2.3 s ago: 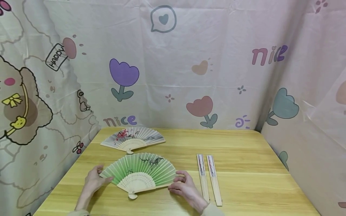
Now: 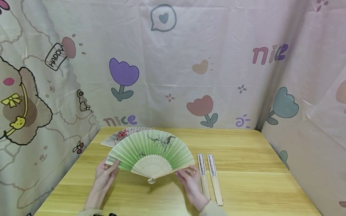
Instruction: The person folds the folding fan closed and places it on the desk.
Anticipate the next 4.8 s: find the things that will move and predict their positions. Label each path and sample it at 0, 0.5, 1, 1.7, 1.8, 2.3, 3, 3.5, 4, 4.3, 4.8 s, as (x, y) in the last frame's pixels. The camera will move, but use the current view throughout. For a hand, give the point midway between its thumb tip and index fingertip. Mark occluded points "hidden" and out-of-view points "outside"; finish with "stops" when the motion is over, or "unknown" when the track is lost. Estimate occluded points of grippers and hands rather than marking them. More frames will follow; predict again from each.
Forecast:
green folding fan: (151, 154) (157, 151) (170, 147) (175, 151) (175, 151) (175, 154) (176, 159) (178, 161) (180, 162) (181, 164) (182, 165)
left hand: (111, 160) (117, 156) (131, 152) (145, 151) (147, 152) (154, 154) (164, 154) (169, 155) (173, 155) (174, 156) (177, 157)
right hand: (181, 170) (180, 166) (179, 166) (181, 167) (181, 167) (178, 170) (175, 175) (176, 177) (176, 178) stops

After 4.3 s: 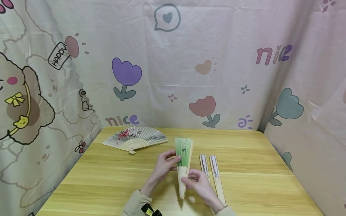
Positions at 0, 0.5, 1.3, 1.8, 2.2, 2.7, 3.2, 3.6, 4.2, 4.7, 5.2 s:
green folding fan: (183, 164) (185, 166) (186, 167) (186, 168) (187, 168) (187, 170) (187, 170) (187, 170) (188, 171) (188, 173) (189, 175)
left hand: (177, 157) (180, 158) (182, 158) (184, 159) (184, 160) (184, 162) (184, 161) (183, 161) (182, 162) (182, 164) (183, 165)
right hand: (179, 180) (180, 181) (180, 181) (182, 182) (183, 183) (184, 184) (185, 185) (185, 184) (186, 185) (187, 188) (188, 188)

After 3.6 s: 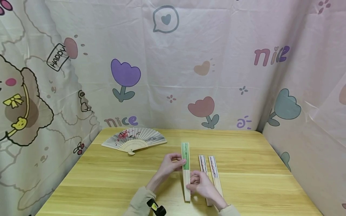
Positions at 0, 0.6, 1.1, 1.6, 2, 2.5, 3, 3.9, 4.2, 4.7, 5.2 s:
green folding fan: (186, 170) (187, 172) (187, 174) (188, 175) stops
left hand: (182, 162) (181, 162) (181, 165) (182, 165) (183, 167) (182, 168) (181, 167) (181, 166) (179, 164) (167, 158) (148, 155)
right hand: (184, 185) (186, 186) (187, 188) (187, 188) (187, 189) (187, 188) (188, 188) (187, 186) (186, 182) (183, 171) (174, 163)

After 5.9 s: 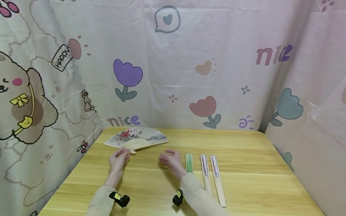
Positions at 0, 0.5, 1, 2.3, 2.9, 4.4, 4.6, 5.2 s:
gray folding fan with red blossoms: (136, 139) (136, 139) (136, 139) (147, 136) (147, 134) (161, 131) (162, 133) (166, 139)
left hand: (122, 150) (122, 151) (127, 152) (136, 152) (135, 149) (147, 146) (148, 147) (153, 151)
right hand: (159, 154) (147, 153) (144, 151) (146, 147) (151, 147) (164, 150) (165, 152) (166, 159)

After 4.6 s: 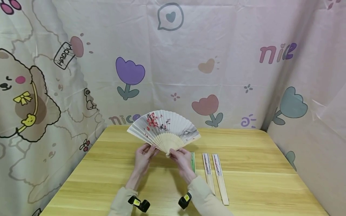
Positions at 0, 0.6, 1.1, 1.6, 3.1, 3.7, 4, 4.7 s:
gray folding fan with red blossoms: (165, 131) (169, 138) (172, 141) (173, 144) (174, 154) (176, 154) (176, 155) (177, 158)
left hand: (151, 145) (156, 149) (160, 151) (163, 153) (168, 151) (170, 152) stops
right hand: (167, 150) (169, 158) (170, 161) (170, 165) (171, 176) (173, 174) (173, 175) (172, 177)

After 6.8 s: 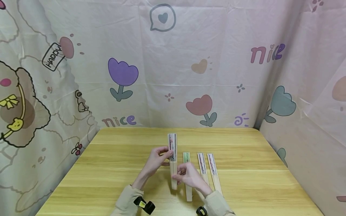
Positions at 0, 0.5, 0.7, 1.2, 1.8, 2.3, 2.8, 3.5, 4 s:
gray folding fan with red blossoms: (173, 161) (173, 161) (173, 160) (173, 161) (174, 161) (173, 161) (168, 166) (170, 170) (170, 172)
left hand: (170, 153) (169, 153) (169, 153) (169, 149) (170, 149) (169, 151) (164, 152) (166, 158) (165, 160)

